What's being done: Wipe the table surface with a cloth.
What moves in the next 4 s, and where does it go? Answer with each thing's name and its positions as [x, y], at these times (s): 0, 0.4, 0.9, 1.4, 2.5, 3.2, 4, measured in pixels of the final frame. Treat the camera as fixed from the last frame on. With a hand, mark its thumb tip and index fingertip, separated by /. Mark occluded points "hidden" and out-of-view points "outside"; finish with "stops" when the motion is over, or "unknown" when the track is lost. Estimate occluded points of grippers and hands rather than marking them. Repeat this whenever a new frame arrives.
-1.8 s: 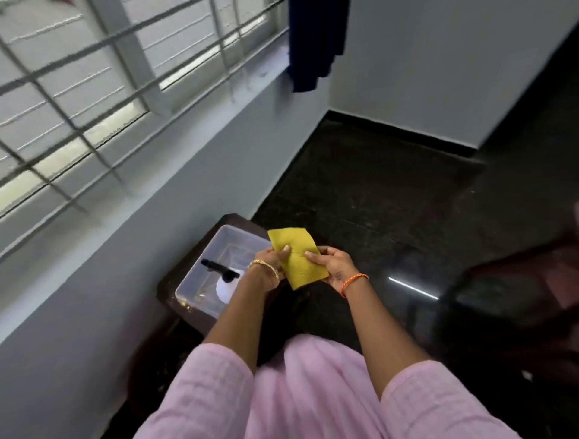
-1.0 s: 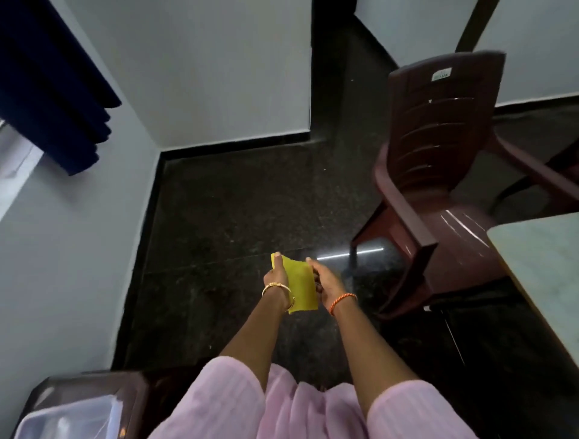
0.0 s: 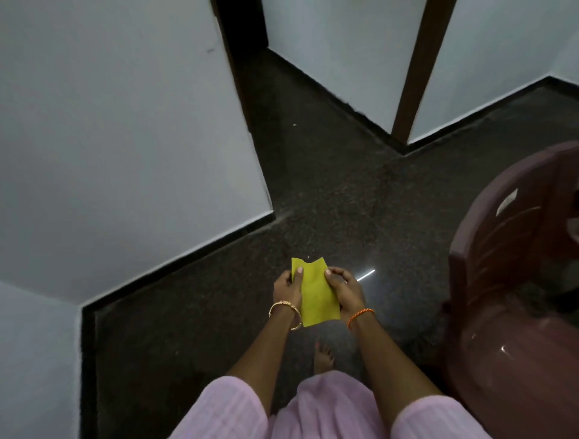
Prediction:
yellow cleaning cloth: [316, 291] [343, 211] [434, 160] [550, 160] outside outside outside
left hand: [302, 266]/[304, 277] [334, 189]/[337, 196] [437, 151]/[435, 149] [567, 150]/[561, 153] outside outside outside
right hand: [325, 270]/[326, 269] [354, 204]/[355, 201] [452, 156]/[451, 155] outside/[570, 165] outside outside unknown

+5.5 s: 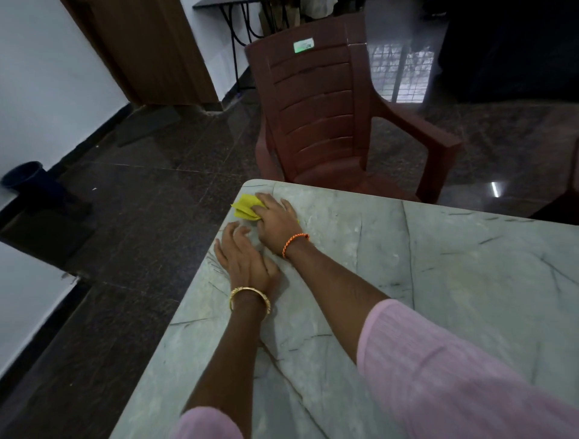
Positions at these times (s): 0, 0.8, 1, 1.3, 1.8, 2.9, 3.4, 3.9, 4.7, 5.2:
yellow cleaning cloth: [256, 211] outside outside outside outside outside outside [471, 315] [240, 244] [216, 334]
left hand: [265, 262]/[249, 232] [533, 289]/[506, 261] outside/[544, 265] outside outside outside [567, 371]/[523, 319] [323, 341]/[302, 304] [195, 311]/[173, 273] [184, 352]/[156, 302]
right hand: [258, 222]/[249, 206] outside [563, 253]/[562, 227] outside outside outside outside [441, 308]/[448, 275] [218, 255]/[217, 223] [192, 370]/[180, 330]

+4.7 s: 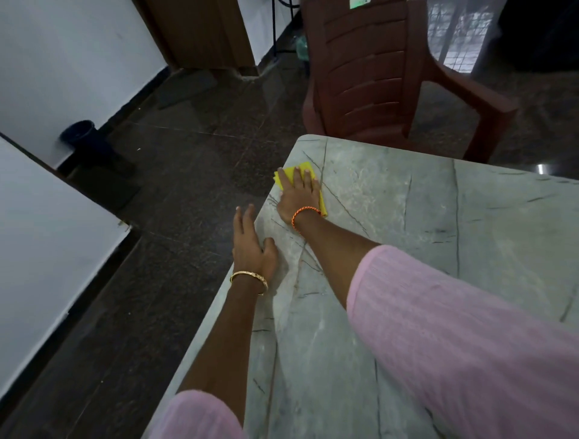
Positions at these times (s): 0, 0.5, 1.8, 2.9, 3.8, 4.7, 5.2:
yellow cleaning cloth: [299, 189] [281, 257] outside outside outside [351, 349] [232, 299]
left hand: [264, 238]/[246, 206] [259, 266]/[235, 226] outside outside outside outside/[207, 427] outside
right hand: [280, 197]/[279, 169] [263, 281]/[252, 251] outside outside outside [320, 361]/[349, 321] [220, 318]/[210, 292]

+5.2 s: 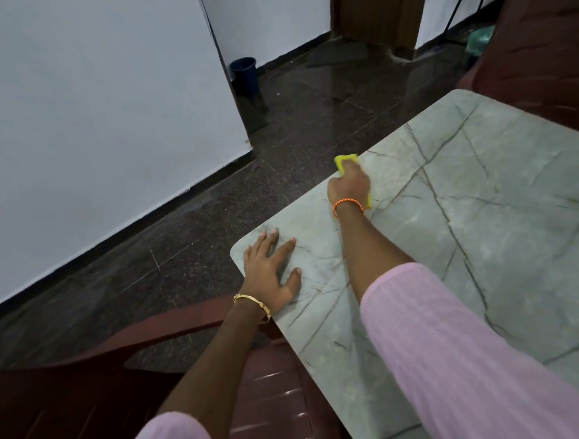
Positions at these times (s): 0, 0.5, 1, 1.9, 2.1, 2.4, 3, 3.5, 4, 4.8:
yellow cleaning cloth: [351, 176] [318, 253] [555, 406] hidden hidden hidden hidden outside outside [246, 242]
left hand: [299, 270]/[290, 237] [299, 297]/[284, 250] outside/[499, 394] unknown
right hand: [337, 184]/[336, 165] [297, 261]/[297, 238] [535, 405]/[555, 370] unknown

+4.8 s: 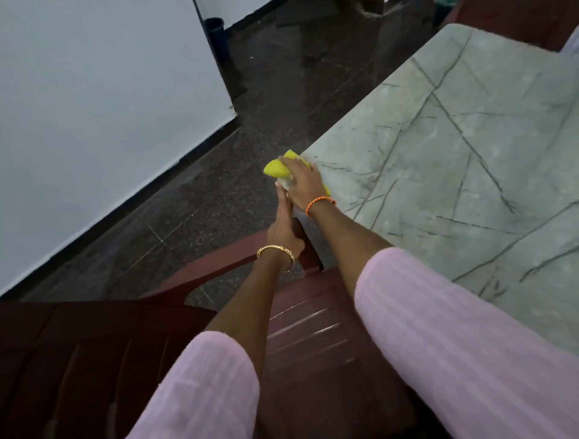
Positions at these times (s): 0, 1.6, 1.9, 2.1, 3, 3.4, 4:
yellow cleaning cloth: [291, 170] hidden outside outside outside outside [119, 197]

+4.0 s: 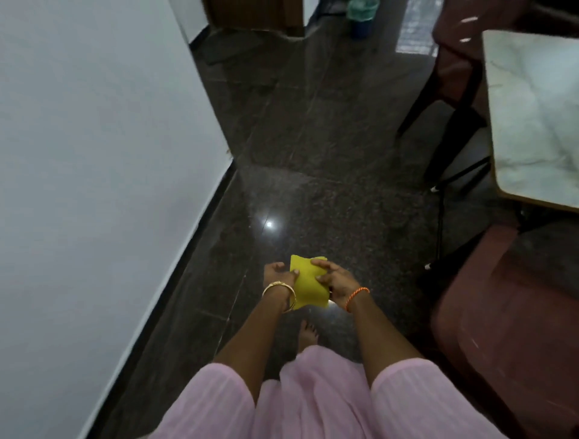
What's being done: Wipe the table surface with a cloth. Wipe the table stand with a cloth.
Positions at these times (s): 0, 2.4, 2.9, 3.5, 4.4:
yellow cleaning cloth: [309, 281] [471, 192] [503, 182] [543, 94] [515, 134]
left hand: [298, 269]/[292, 263] [477, 171]/[480, 169] [507, 148]/[519, 137] [514, 153]/[527, 148] [507, 149]/[519, 145]
right hand: [319, 279]/[312, 261] [474, 190]/[478, 187] [502, 176]/[514, 181] [534, 106]/[547, 92] [506, 138]/[518, 129]

